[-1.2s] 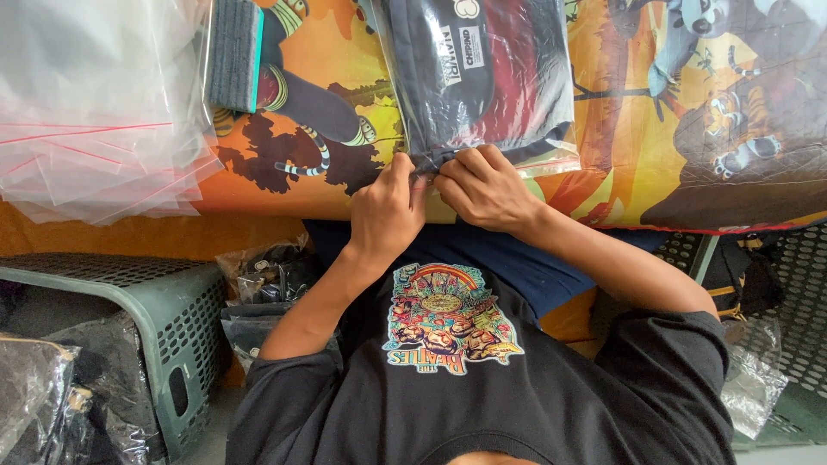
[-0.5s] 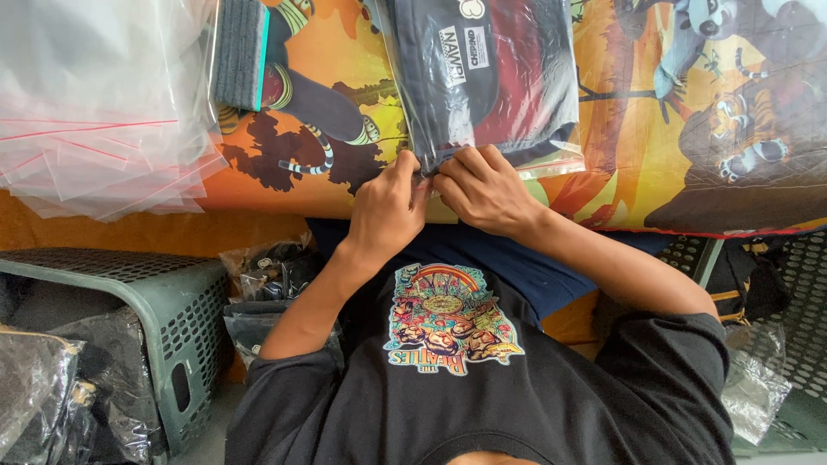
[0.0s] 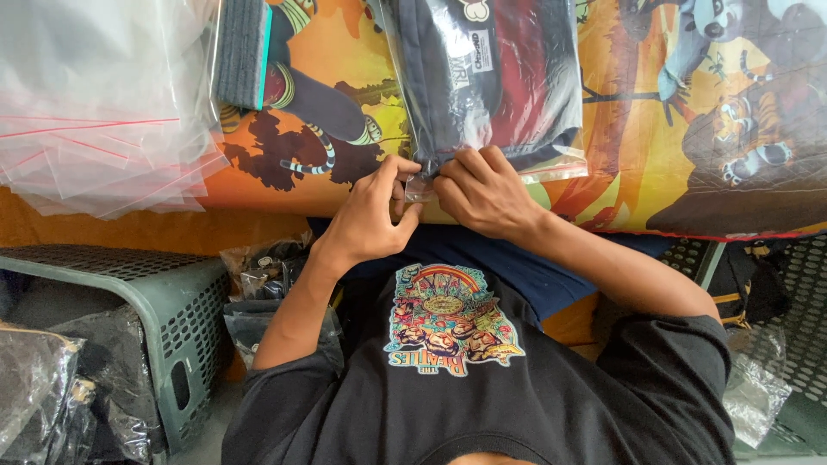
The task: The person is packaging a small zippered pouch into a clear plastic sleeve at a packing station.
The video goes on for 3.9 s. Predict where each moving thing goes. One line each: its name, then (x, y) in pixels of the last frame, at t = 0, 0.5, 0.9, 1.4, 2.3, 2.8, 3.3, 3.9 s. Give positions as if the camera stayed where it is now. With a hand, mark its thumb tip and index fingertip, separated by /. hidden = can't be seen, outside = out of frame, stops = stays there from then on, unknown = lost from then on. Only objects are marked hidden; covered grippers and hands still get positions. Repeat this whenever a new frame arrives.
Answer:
navy and maroon pouch in clear plastic sleeve: (488, 71) (483, 72) (480, 66) (422, 76) (573, 112) (528, 100) (515, 106) (504, 105)
left hand: (416, 205)/(418, 173) (413, 207)/(417, 171) (397, 196)/(403, 165) (372, 159)/(364, 106) (544, 162)/(580, 127) (527, 169)/(528, 152) (534, 105)/(578, 35) (484, 109)/(517, 46)
right hand: (434, 182)/(444, 183) (427, 186)/(439, 187) (415, 188)/(424, 188) outside (680, 102)/(660, 89) (567, 118)/(570, 76) (502, 143)/(526, 82) (460, 144)/(514, 72)

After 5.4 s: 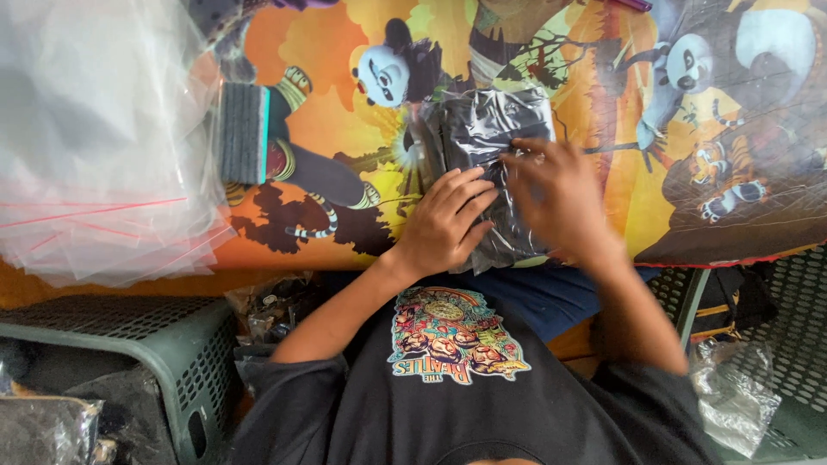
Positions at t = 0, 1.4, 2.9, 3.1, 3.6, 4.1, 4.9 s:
navy and maroon pouch in clear plastic sleeve: (488, 174) (495, 183) (500, 187) (500, 187) (528, 185) (475, 232) (329, 274)
left hand: (494, 221)/(501, 193) (488, 221)/(491, 205) (490, 223)/(494, 207) (489, 225)/(497, 205) (473, 184)/(438, 155) (365, 254)/(317, 207) (233, 276)/(196, 254)
right hand: (508, 173)/(506, 155) (424, 109)/(442, 114) (433, 104)/(446, 105) (423, 101)/(438, 91) (603, 212)/(617, 206) (611, 226)/(610, 223) (514, 224)/(512, 202)

